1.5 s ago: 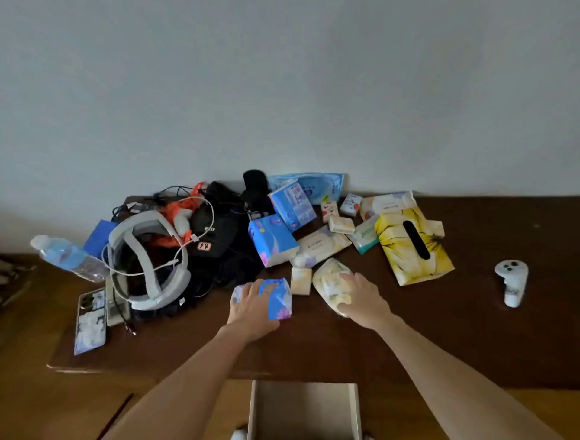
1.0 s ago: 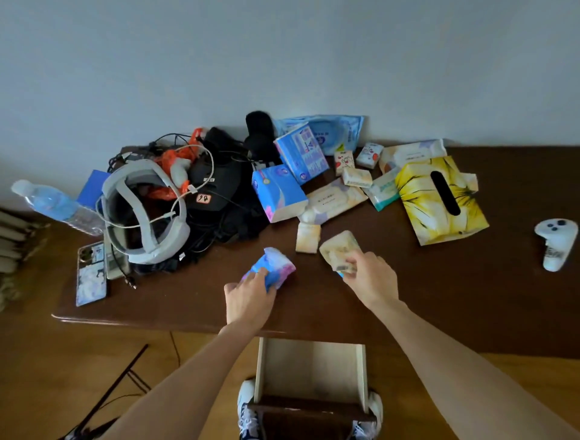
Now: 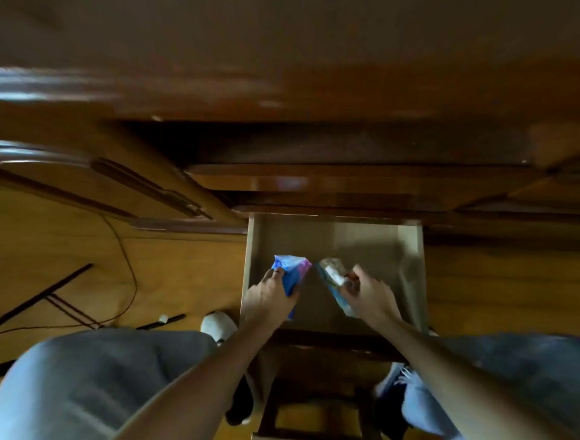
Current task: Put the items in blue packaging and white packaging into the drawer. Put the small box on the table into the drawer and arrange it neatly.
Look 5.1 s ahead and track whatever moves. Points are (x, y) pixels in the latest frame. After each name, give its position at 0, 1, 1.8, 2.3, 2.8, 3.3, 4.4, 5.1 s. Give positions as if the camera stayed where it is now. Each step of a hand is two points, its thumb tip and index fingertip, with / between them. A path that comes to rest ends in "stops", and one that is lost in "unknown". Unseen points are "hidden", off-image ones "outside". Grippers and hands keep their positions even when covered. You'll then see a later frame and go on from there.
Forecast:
soft blue tissue pack: (290, 277) (305, 287) (395, 320) (395, 309) (396, 316) (389, 318) hidden hidden
soft white packet: (337, 287) (379, 309) hidden hidden hidden hidden hidden hidden
small cream pocket tissue pack: (333, 271) hidden (455, 333) (459, 328) (448, 311) (420, 296) hidden hidden
left hand: (298, 284)/(284, 270) (315, 293)/(299, 283) (406, 304)/(387, 308) (391, 330)/(378, 296) (394, 337)/(402, 290) (386, 326)/(388, 282) unknown
right hand: (341, 280)/(348, 274) (379, 307)/(389, 309) (435, 312)/(442, 327) (435, 305)/(447, 305) (432, 299)/(436, 296) (405, 285)/(419, 282) unknown

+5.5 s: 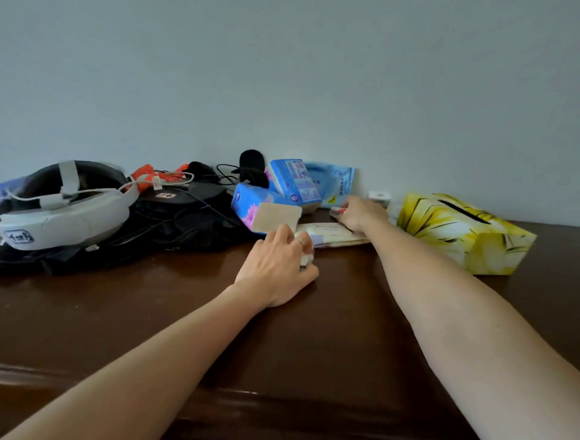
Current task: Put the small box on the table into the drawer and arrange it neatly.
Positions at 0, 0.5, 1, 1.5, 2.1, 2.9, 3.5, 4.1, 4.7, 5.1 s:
small pale yellow pocket tissue pack: (305, 259) (289, 296) outside outside outside outside outside outside outside outside
pocket tissue pack with red cartoon print: hidden (358, 242) outside outside outside outside stops
small pale yellow pocket tissue pack: hidden (398, 286) hidden hidden hidden hidden outside outside stops
left hand: (317, 264)/(308, 249) (302, 287)/(290, 264) outside outside outside outside outside outside outside outside
right hand: (330, 212)/(343, 208) (355, 256)/(370, 208) outside outside outside outside outside outside outside outside

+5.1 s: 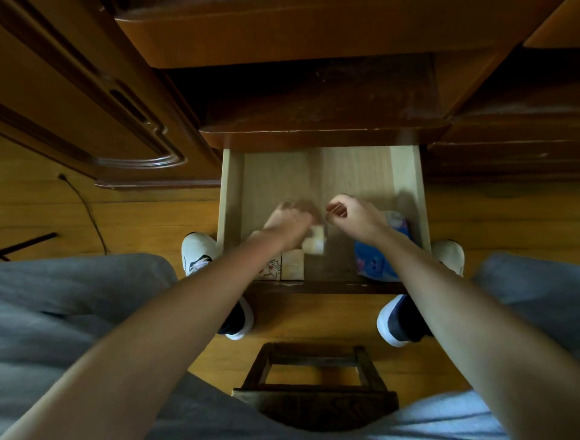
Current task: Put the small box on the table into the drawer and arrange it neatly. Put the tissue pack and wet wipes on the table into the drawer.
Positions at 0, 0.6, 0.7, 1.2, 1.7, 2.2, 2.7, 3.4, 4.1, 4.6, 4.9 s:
small pale yellow pocket tissue pack: (314, 240) (321, 268) (318, 267) stops
flat cream wet wipes pack: hidden hidden hidden hidden outside outside outside outside hidden (447, 27) (298, 195)
left hand: (302, 231)/(317, 221) (311, 257)/(330, 251) (313, 262)/(325, 260) (242, 202)/(267, 195) unknown
right hand: (328, 214)/(328, 210) (355, 241)/(342, 236) (357, 253)/(348, 250) (362, 247)/(344, 243) unknown

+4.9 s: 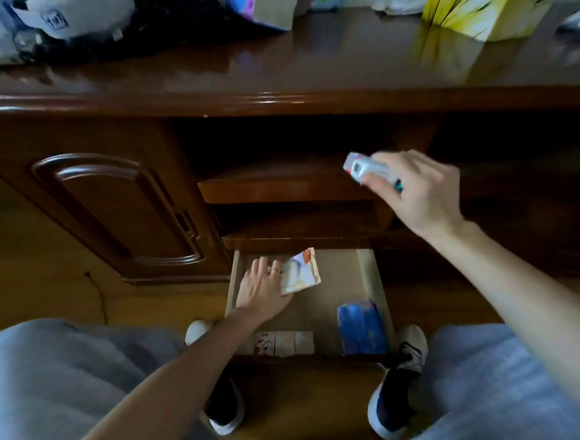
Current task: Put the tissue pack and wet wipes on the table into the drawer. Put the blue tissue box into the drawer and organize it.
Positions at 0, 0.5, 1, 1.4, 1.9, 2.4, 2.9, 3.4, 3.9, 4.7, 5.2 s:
bluish-white cartoon pocket tissue pack: (364, 168) (333, 276) (324, 293) (323, 341) stops
teal and white wet wipes pack: (397, 184) (354, 279) (346, 297) (343, 298) (338, 300) (333, 302) (288, 288) (262, 317) stops
flat cream wet wipes pack: (290, 275) (278, 297) (275, 313) (273, 313) (275, 313) (284, 310) stops
flat cream wet wipes pack: (399, 6) (399, 6) (399, 6) (399, 6) (399, 6) (399, 6) (399, 6) (399, 6) (399, 6) (399, 6) outside
blue tissue box with pink flower: (263, 12) (263, 12) (263, 12) (263, 12) (263, 12) (263, 12) (263, 12) (263, 12) (263, 12) outside (256, 10)
left hand: (294, 290)/(279, 262) (283, 310)/(279, 279) (266, 328)/(273, 300) (262, 319)/(270, 298) (272, 315)/(274, 301) (320, 297)/(317, 294) (266, 293)/(267, 287) (243, 299)/(249, 296) (263, 190)/(269, 187) (296, 16)/outside (313, 18)/outside
right hand: (369, 171)/(379, 156) (334, 274)/(342, 279) (326, 293)/(327, 290) (323, 336)/(335, 338) (320, 337)/(328, 328) (329, 281)/(326, 266) (300, 288)/(290, 281) (291, 319)/(266, 305) (333, 183)/(312, 157) (360, 27)/(372, 44) (366, 8)/(376, 12)

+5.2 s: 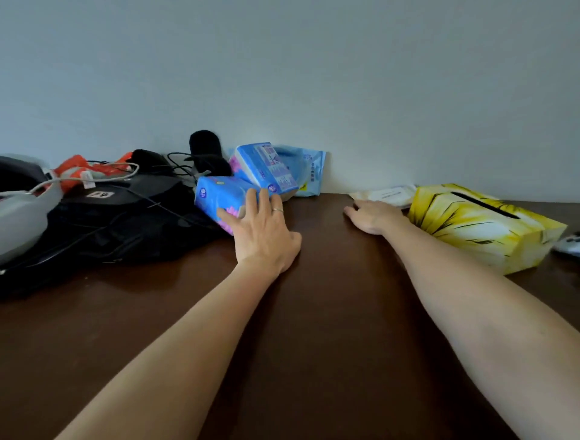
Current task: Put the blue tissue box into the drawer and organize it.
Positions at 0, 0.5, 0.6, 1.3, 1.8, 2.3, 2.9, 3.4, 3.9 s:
flat cream wet wipes pack: (386, 196) (362, 260) (366, 256) (353, 231) (374, 303) outside outside outside outside
blue tissue box with pink flower: (227, 201) (265, 202) (298, 211) (315, 262) (324, 346) outside outside outside outside
left hand: (289, 230)/(271, 202) (291, 261)/(289, 235) (288, 258)/(290, 242) (339, 299)/(300, 230) (377, 414)/(277, 295) outside outside outside outside
right hand: (346, 207)/(355, 204) (376, 281)/(372, 252) (380, 275)/(379, 237) (347, 262)/(352, 245) (371, 350)/(380, 333) outside outside outside outside

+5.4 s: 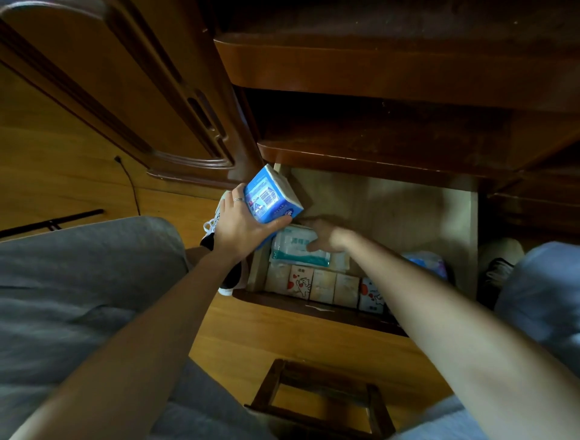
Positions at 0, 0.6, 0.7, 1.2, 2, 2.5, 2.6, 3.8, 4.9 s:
teal and white wet wipes pack: (302, 247) (301, 248) (298, 248) (294, 246) (291, 260) (294, 277) (294, 278) (301, 282) (301, 282)
flat cream wet wipes pack: (335, 259) (336, 264) (336, 265) (332, 270) (325, 278) (331, 292) (331, 294) (335, 284) (335, 284)
blue tissue box with pink flower: (269, 199) (271, 199) (271, 199) (271, 198) (272, 197) (273, 198) (272, 198) (400, 227) (376, 211)
left hand: (287, 216)/(244, 183) (290, 217)/(246, 182) (290, 217)/(245, 183) (291, 216)/(247, 183) (292, 214)/(245, 182) (293, 215)/(246, 183) (293, 215)/(246, 183) (311, 225)/(310, 213) (366, 219)/(354, 203)
right hand: (309, 250)/(300, 228) (304, 260)/(297, 227) (304, 273)/(294, 227) (303, 263)/(294, 222) (293, 275)/(293, 246) (301, 281)/(291, 255) (299, 284)/(291, 255) (401, 248)/(412, 212) (368, 240)/(371, 183)

